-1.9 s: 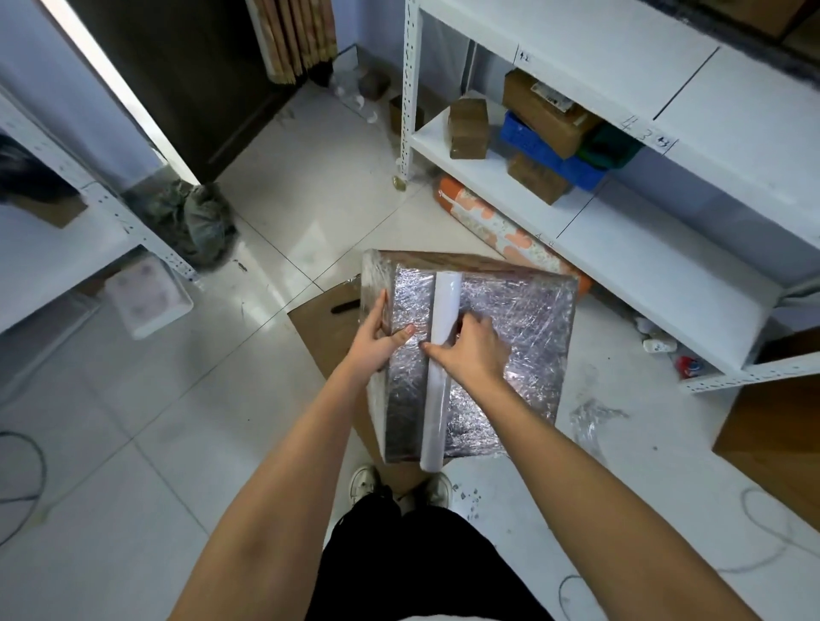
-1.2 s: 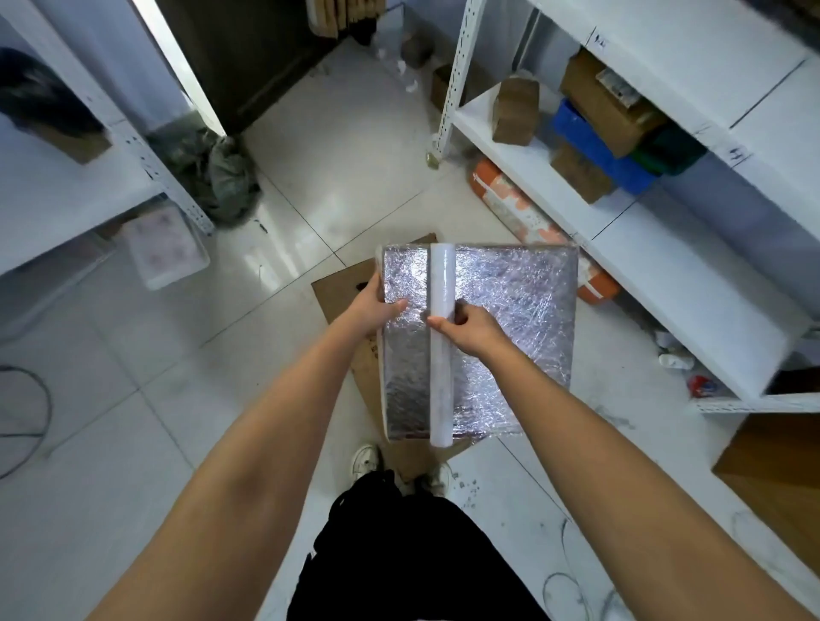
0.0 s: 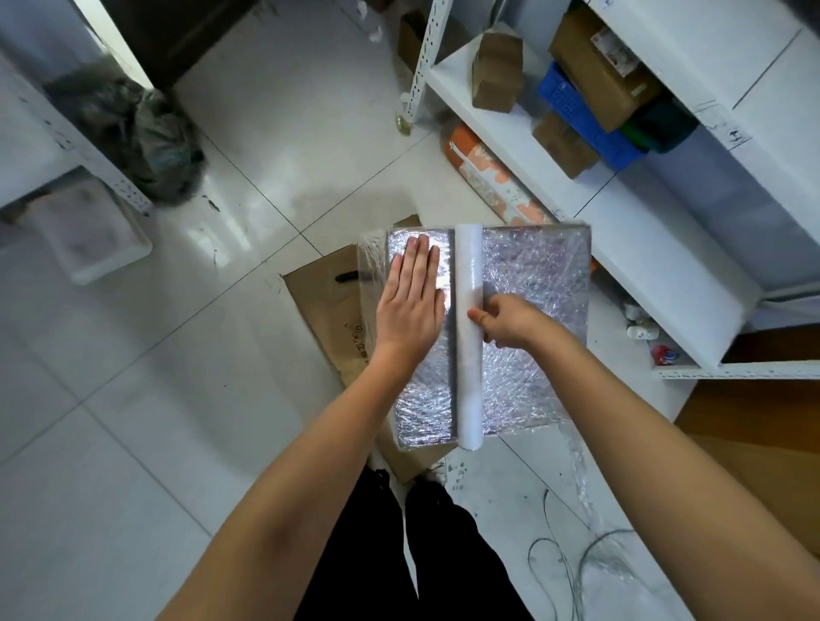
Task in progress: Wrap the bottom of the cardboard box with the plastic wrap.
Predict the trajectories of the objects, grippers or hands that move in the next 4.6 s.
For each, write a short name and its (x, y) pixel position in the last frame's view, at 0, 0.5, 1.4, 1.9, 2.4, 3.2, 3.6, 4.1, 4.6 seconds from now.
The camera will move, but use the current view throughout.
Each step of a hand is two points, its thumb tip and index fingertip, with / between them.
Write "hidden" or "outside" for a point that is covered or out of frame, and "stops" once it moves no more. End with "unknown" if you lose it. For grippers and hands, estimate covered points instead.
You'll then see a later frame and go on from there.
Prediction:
white roll of plastic wrap: (469, 337) (465, 330) (479, 331) (480, 321) (485, 329) (507, 322) (518, 331) (514, 334) (529, 337)
left hand: (438, 282)/(426, 246) (448, 314)/(433, 274) (452, 356)/(439, 320) (448, 378)/(435, 344) (460, 391)/(436, 350) (455, 384)/(432, 344) (463, 385)/(440, 352) (482, 389)/(471, 354) (486, 392)/(477, 356)
right hand: (466, 309)/(476, 314) (458, 313)/(469, 315) (466, 333)/(475, 324) (473, 316)/(487, 326) (465, 335)/(498, 321) (510, 326)/(534, 328) (521, 338)/(518, 286) (503, 368)/(497, 325) (509, 359)/(527, 332)

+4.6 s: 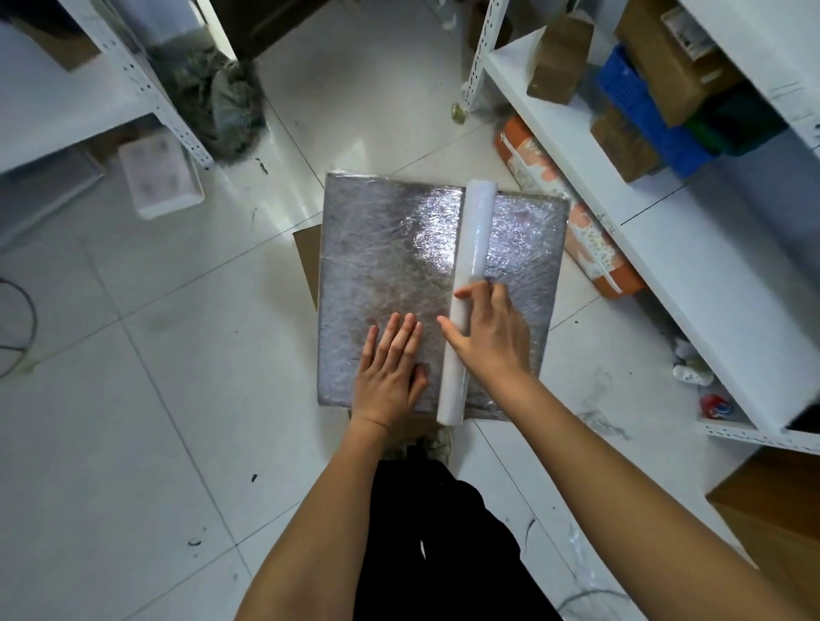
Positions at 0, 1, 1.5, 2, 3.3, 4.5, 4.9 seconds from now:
white roll of plastic wrap: (465, 303) (491, 286) (490, 288) (499, 300) (510, 306) (524, 300) (537, 302)
left hand: (418, 360)/(413, 319) (446, 296)/(450, 253) (446, 297)/(445, 253) (445, 307)/(444, 262) (440, 222)/(433, 178) (502, 287)/(488, 239) (499, 337)/(495, 298)
right hand: (439, 324)/(463, 298) (486, 298)/(502, 316) (475, 265)/(543, 252) (486, 279)/(544, 274) (515, 285)/(545, 275) (501, 306)/(549, 269) (527, 312)/(551, 269)

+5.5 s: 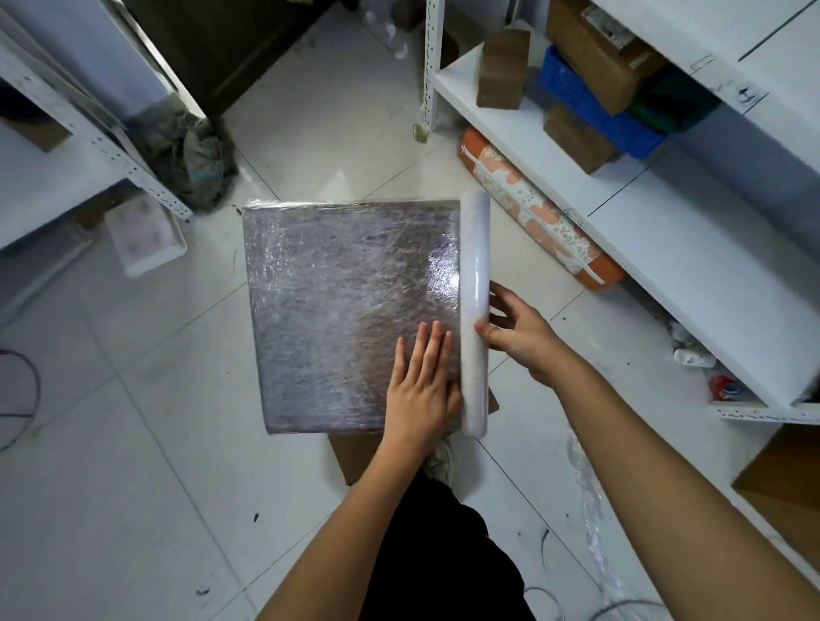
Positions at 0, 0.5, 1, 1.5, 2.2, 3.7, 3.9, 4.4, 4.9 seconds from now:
cardboard box covered in plastic film: (365, 315) (364, 306) (369, 315) (379, 305) (379, 304) (376, 289) (370, 289) (346, 286) (381, 276)
white roll of plastic wrap: (474, 315) (473, 303) (487, 312) (491, 302) (494, 304) (493, 288) (492, 288) (449, 230) (438, 229)
left hand: (453, 377)/(442, 333) (451, 368)/(442, 324) (469, 368)/(431, 321) (472, 346)/(428, 315) (500, 315)/(478, 274) (484, 303)/(415, 264) (484, 292)/(416, 259) (445, 250)/(361, 246) (440, 249)/(355, 268)
right hand: (473, 324)/(481, 281) (449, 315)/(482, 283) (475, 325)/(488, 308) (489, 312)/(482, 308) (498, 324)/(487, 321) (479, 261)/(482, 250) (476, 258)/(483, 247) (420, 213)/(424, 195) (407, 216)/(400, 195)

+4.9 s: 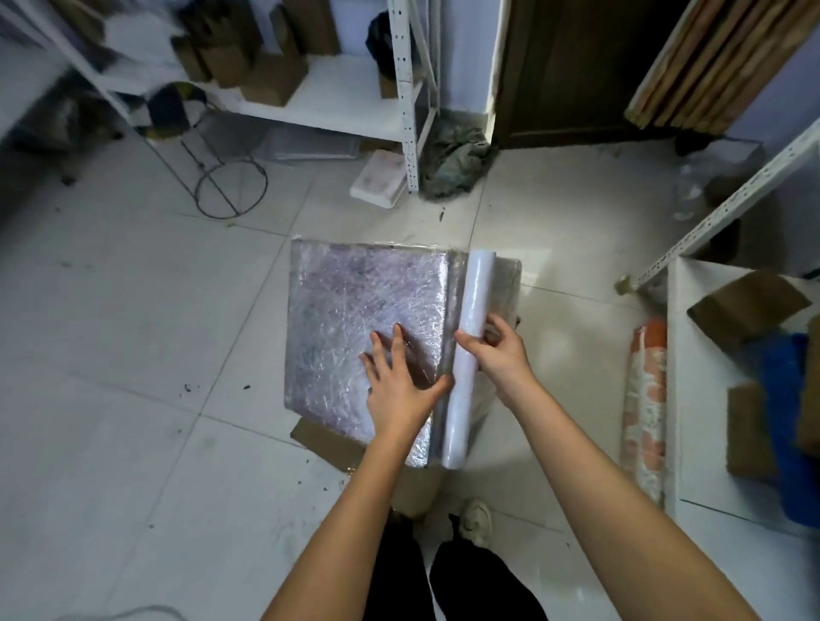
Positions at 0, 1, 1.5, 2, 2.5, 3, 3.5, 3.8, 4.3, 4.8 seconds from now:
cardboard box covered in plastic film: (397, 346) (354, 345) (352, 338) (372, 317) (380, 299) (425, 294) (393, 334) (380, 341) (376, 344) (374, 345)
white roll of plastic wrap: (468, 360) (415, 349) (397, 338) (391, 323) (407, 297) (404, 323) (369, 372) (358, 379) stops
left hand: (451, 373)/(391, 325) (389, 366)/(339, 324) (370, 357)/(318, 322) (370, 331)/(306, 326) (384, 300)/(313, 300) (378, 342)/(329, 342) (349, 396)/(310, 392) (336, 402)/(301, 402) (305, 379)/(265, 384) (312, 365)/(282, 352)
right hand: (454, 331)/(471, 315) (409, 328)/(426, 325) (393, 315)/(403, 317) (386, 300)/(396, 307) (380, 289)/(397, 278) (388, 322)/(408, 302) (355, 371)/(376, 354) (344, 378)/(364, 360) (361, 389)/(380, 378) (344, 393)/(358, 360)

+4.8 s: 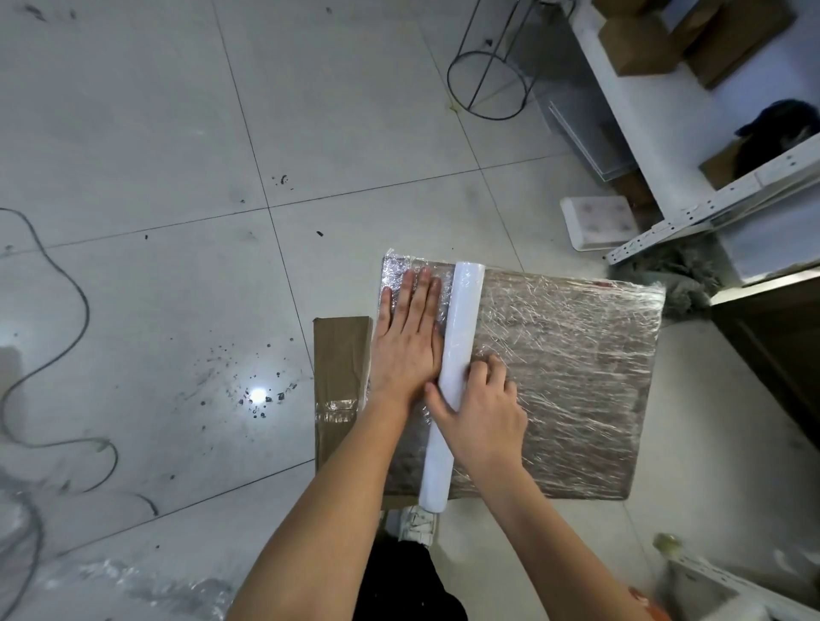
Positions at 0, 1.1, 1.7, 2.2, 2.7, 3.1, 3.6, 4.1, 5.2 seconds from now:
cardboard box covered in plastic film: (510, 382) (513, 369) (518, 379) (517, 370) (514, 363) (517, 367) (518, 371) (519, 375) (521, 379)
white roll of plastic wrap: (451, 387) (465, 369) (474, 380) (472, 366) (473, 360) (484, 366) (494, 370) (499, 375) (521, 384)
left hand: (432, 318)/(425, 274) (434, 407)/(426, 368) (428, 416)/(420, 377) (401, 411)/(381, 375) (400, 407)/(382, 372) (402, 412)/(380, 377) (408, 418)/(380, 380) (474, 407)/(462, 369) (474, 416)/(465, 373)
right hand: (430, 382)/(473, 368) (448, 386)/(477, 379) (465, 400)/(485, 367) (463, 384)/(486, 358) (445, 397)/(491, 352) (467, 410)/(516, 372) (488, 413)/(514, 378) (492, 415)/(511, 388) (516, 423)/(547, 389)

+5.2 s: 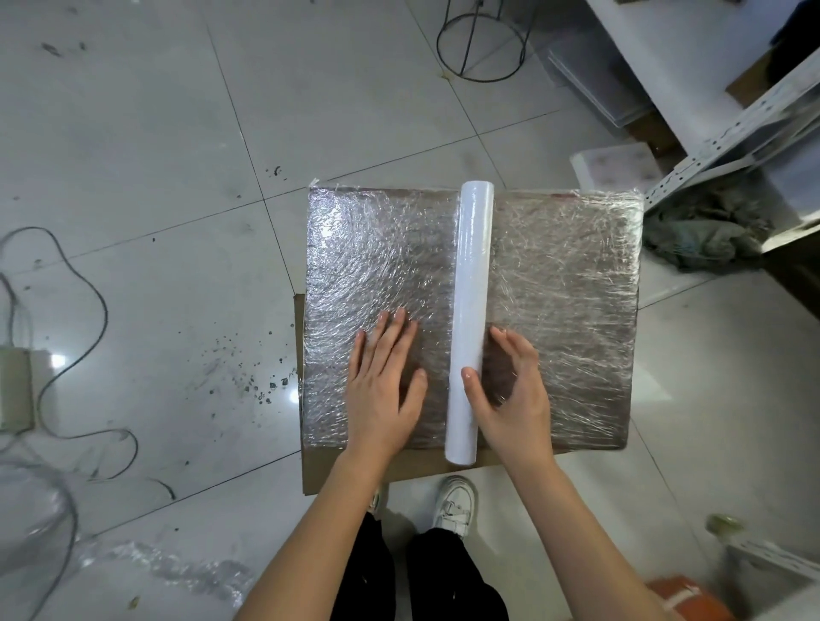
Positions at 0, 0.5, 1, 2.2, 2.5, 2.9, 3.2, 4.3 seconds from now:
white roll of plastic wrap: (469, 323) (472, 316) (484, 320) (504, 340) (513, 340) (526, 340) (529, 332) (534, 321)
left hand: (418, 362)/(409, 317) (447, 329)/(435, 279) (446, 333)/(437, 284) (466, 268)/(449, 213) (470, 268)/(450, 214) (475, 259)/(456, 202) (498, 259)/(480, 205) (508, 242)/(504, 198)
right hand: (463, 366)/(502, 327) (469, 350)/(499, 319) (467, 309)/(507, 279) (487, 295)/(526, 294) (499, 290)/(532, 292) (528, 293)/(537, 299) (539, 284)/(539, 292) (518, 289)/(551, 281)

